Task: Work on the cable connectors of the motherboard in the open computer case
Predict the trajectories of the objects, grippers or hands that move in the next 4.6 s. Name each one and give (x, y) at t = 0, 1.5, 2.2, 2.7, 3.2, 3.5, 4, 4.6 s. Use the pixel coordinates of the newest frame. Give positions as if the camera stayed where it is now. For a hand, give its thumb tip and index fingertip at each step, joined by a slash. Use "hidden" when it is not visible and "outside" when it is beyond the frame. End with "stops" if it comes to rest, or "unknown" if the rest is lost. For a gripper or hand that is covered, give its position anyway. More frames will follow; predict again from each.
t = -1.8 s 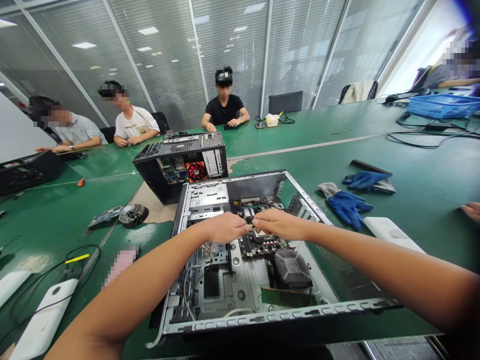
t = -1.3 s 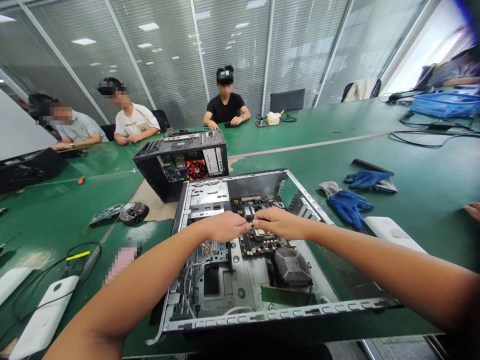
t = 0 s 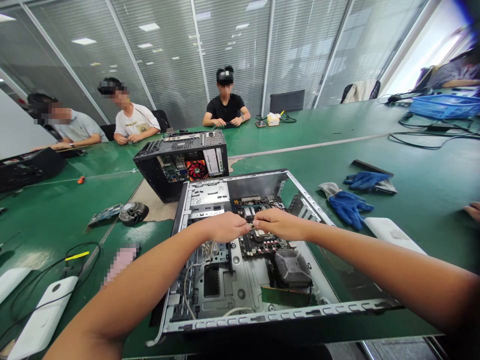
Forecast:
right hand: (254, 223)/(266, 231) (254, 228)/(255, 229) (255, 230)/(261, 233) (256, 233)/(263, 236) (255, 230)/(263, 234) (255, 228)/(262, 232) (255, 228)/(264, 234) (255, 230)/(266, 236)

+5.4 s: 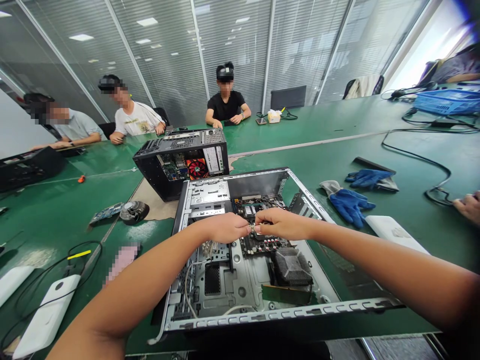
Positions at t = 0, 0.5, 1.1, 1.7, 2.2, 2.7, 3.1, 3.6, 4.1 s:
right hand: (256, 229)/(262, 232) (256, 229)/(263, 233) (256, 230)/(262, 231) (255, 224)/(266, 231) (254, 224)/(264, 229) (254, 223)/(261, 227) stops

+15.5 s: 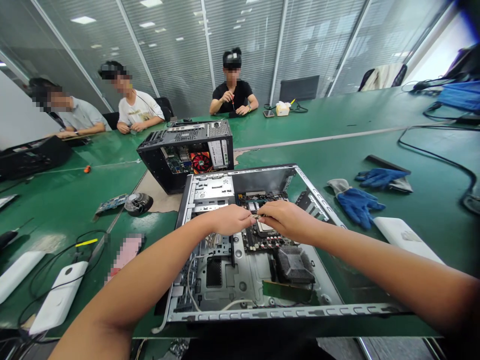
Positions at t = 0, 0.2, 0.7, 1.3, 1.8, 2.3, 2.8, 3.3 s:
right hand: (260, 218)/(261, 222) (260, 220)/(261, 226) (260, 220)/(262, 228) (259, 217)/(256, 221) (260, 223)/(258, 220) (260, 223)/(266, 229) (259, 223)/(260, 225) (258, 227)/(260, 226)

